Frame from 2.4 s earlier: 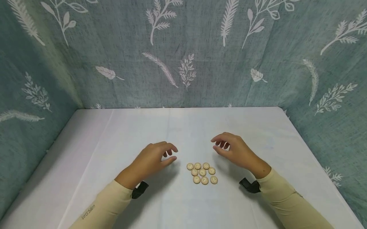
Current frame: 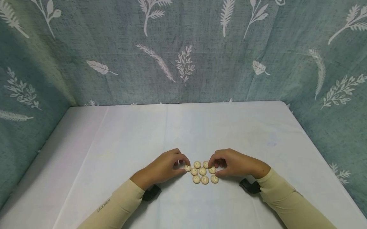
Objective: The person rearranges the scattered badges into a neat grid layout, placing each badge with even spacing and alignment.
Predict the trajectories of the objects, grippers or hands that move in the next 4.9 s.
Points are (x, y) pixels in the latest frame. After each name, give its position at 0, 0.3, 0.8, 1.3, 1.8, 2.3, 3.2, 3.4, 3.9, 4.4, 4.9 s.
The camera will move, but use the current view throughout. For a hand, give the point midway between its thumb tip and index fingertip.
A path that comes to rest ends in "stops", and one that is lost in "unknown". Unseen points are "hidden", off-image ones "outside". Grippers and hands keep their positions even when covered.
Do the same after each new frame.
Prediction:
round cream button badge: (212, 170) (212, 170) (212, 170) (212, 170) (212, 167) (216, 160) (219, 154) stops
right hand: (208, 171) (208, 171) (207, 172) (207, 171) (207, 167) (210, 161) (213, 156) (214, 155) stops

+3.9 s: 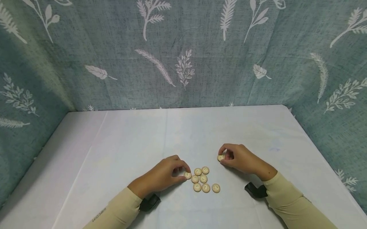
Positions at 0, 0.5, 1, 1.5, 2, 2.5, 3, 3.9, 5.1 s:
right hand: (215, 159) (215, 158) (215, 158) (214, 158) (214, 158) (213, 159) (213, 158) (208, 164) (200, 169)

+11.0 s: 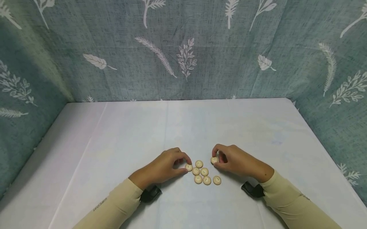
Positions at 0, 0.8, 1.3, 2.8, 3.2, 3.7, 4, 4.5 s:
round cream button badge: (214, 160) (219, 155) (223, 153) (231, 149) stops
right hand: (209, 162) (214, 157) (218, 153) (225, 149) stops

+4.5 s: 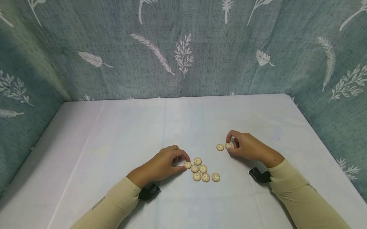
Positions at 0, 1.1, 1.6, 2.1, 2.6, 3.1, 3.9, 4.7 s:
right hand: (223, 145) (215, 153) (211, 160) (207, 165) (205, 169) (207, 173) (211, 177) (209, 177)

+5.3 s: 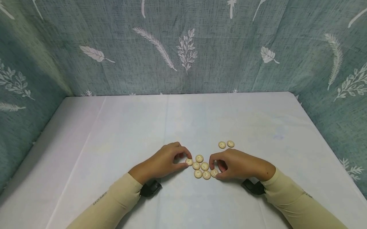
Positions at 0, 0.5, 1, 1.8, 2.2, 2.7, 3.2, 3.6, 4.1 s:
round cream button badge: (214, 172) (213, 171) (213, 168) stops
right hand: (210, 174) (209, 171) (208, 169) stops

